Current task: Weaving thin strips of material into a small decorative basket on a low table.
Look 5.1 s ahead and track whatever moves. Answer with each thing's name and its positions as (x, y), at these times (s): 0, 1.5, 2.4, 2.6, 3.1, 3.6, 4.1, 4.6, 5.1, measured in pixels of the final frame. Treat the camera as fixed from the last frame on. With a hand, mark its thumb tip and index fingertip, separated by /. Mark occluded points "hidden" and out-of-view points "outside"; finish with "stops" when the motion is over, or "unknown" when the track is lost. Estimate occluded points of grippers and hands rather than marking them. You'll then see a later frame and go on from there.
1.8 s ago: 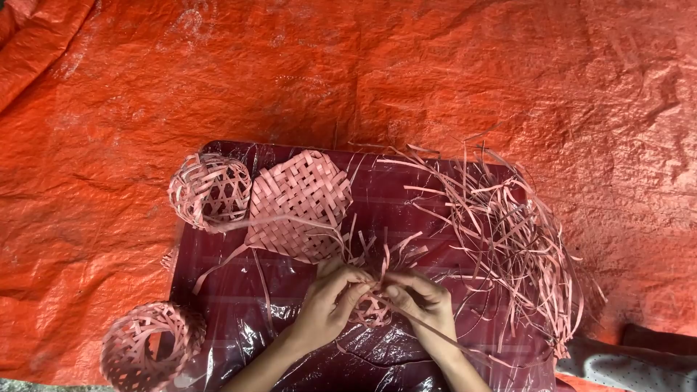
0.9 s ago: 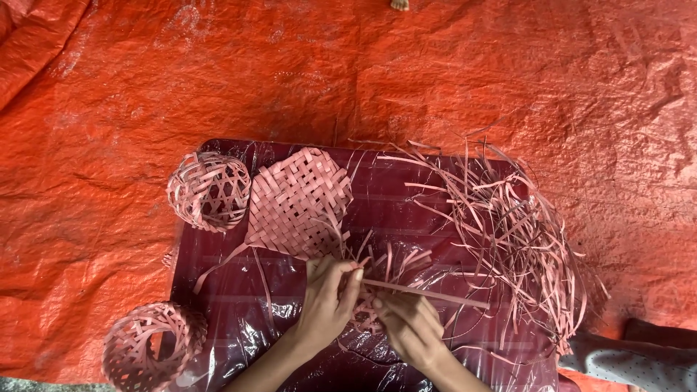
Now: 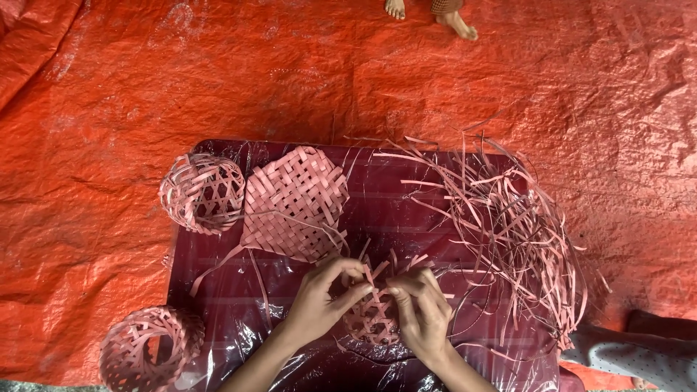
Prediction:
left hand: (365, 289)/(363, 272) (376, 305)/(353, 240) (365, 306)/(362, 242) (357, 308)/(360, 238) (369, 324)/(361, 236) (381, 327)/(359, 238) (352, 319)/(352, 229) (376, 322)/(371, 257) (382, 315)/(375, 277)
right hand: (392, 287)/(391, 284) (407, 296)/(405, 300) (419, 290)/(420, 289) (412, 290)/(412, 289) (404, 295)/(404, 293) (397, 308)/(400, 306) (407, 303)/(412, 307) (405, 306)/(412, 306) (394, 300)/(405, 301)

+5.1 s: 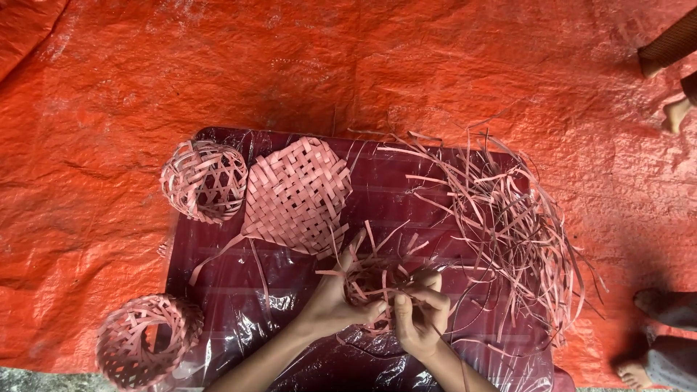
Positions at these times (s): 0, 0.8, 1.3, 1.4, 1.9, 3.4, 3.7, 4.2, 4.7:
partly woven pink basket: (377, 294) (385, 293) (375, 285) (373, 285) (365, 285) (366, 281) stops
left hand: (387, 310)/(379, 271) (394, 304)/(390, 287) (381, 294)/(384, 274) (376, 290)/(384, 273) (364, 281)/(360, 266) (370, 284)/(360, 266) (363, 281)/(356, 271) (364, 281)/(359, 274) (358, 274)/(350, 268)
right hand: (398, 295)/(409, 296) (401, 285)/(420, 282) (401, 291)/(421, 275) (401, 292)/(422, 274) (417, 318)/(423, 329) (382, 290)/(376, 276) (384, 291)/(387, 265) (379, 287)/(382, 284) (374, 290)/(379, 282)

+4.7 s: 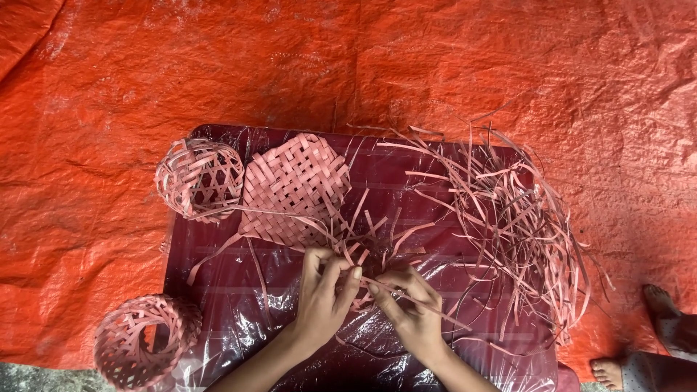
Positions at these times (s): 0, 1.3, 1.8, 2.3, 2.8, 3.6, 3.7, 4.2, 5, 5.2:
partly woven pink basket: (365, 279) (365, 279) (364, 283) (359, 282) (357, 282) (356, 284) (353, 287) (360, 293) stops
left hand: (357, 274)/(348, 267) (366, 263)/(358, 260) (367, 283)/(368, 269) (370, 287)/(362, 273) (362, 282)/(351, 274) (363, 280)/(353, 272) (354, 273)/(346, 271) (349, 274)/(358, 273) stops
right hand: (373, 290)/(378, 282) (386, 278)/(387, 262) (381, 284)/(378, 274) (383, 288)/(371, 274) (373, 292)/(372, 284) (374, 294)/(377, 283) (392, 307)/(405, 304) (390, 291)/(393, 286) (384, 290)/(387, 285) (386, 290)/(392, 289)

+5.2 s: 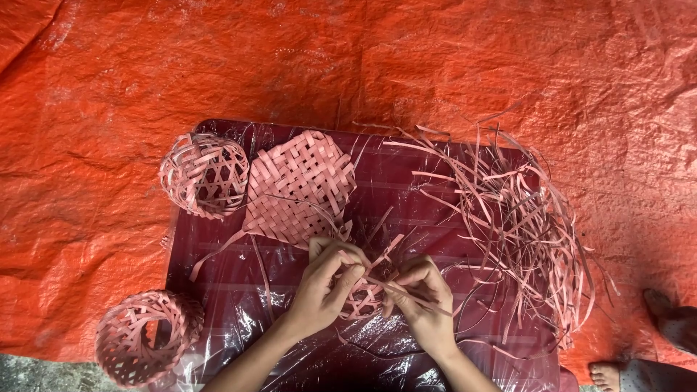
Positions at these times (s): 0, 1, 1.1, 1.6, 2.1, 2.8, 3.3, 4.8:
left hand: (359, 268)/(363, 268) (354, 265)/(358, 262) (352, 266)/(357, 263) (355, 266)/(358, 265) (361, 270)/(365, 267) (368, 284)/(372, 279) (364, 279)/(367, 278) (366, 276)/(359, 269)
right hand: (392, 289)/(397, 287) (387, 288)/(385, 287) (386, 290)/(384, 291) (392, 280)/(387, 277) (393, 277)/(390, 268) (391, 282)/(389, 269) (408, 276)/(406, 269) (388, 280)/(387, 269)

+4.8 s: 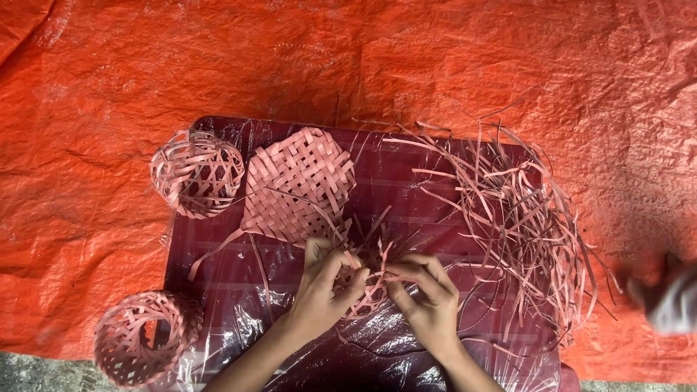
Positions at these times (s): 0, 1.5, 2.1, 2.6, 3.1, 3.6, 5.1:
left hand: (366, 276)/(359, 269) (374, 287)/(366, 277) (375, 280)/(370, 276) (351, 270)/(348, 275) (368, 278)/(367, 276) (353, 263)/(355, 260) (362, 270)/(368, 267)
right hand: (388, 281)/(387, 269) (387, 285)/(386, 272) (376, 292)/(377, 275) (403, 286)/(401, 281) (385, 290)/(391, 286) (379, 290)/(384, 291) (405, 265)/(404, 260)

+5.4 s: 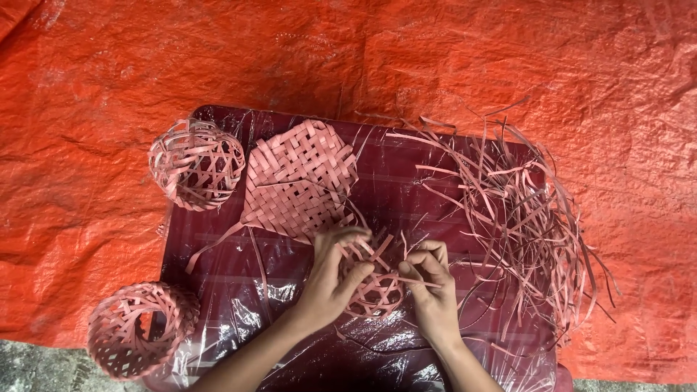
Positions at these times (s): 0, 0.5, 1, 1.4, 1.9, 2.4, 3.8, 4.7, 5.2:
left hand: (369, 264)/(367, 235) (387, 289)/(380, 268) (382, 281)/(381, 271) (374, 283)/(385, 271) (372, 285)/(386, 273) (363, 273)/(377, 263) (366, 273)/(372, 258) (394, 322)/(386, 263) (388, 287)/(380, 277)
right hand: (405, 271)/(400, 271) (400, 276)/(401, 270) (396, 280)/(401, 271) (397, 275)/(411, 267) (419, 271)/(413, 276) (406, 277)/(408, 265) (404, 274)/(404, 268) (402, 277)/(404, 257) (400, 285)/(399, 262)

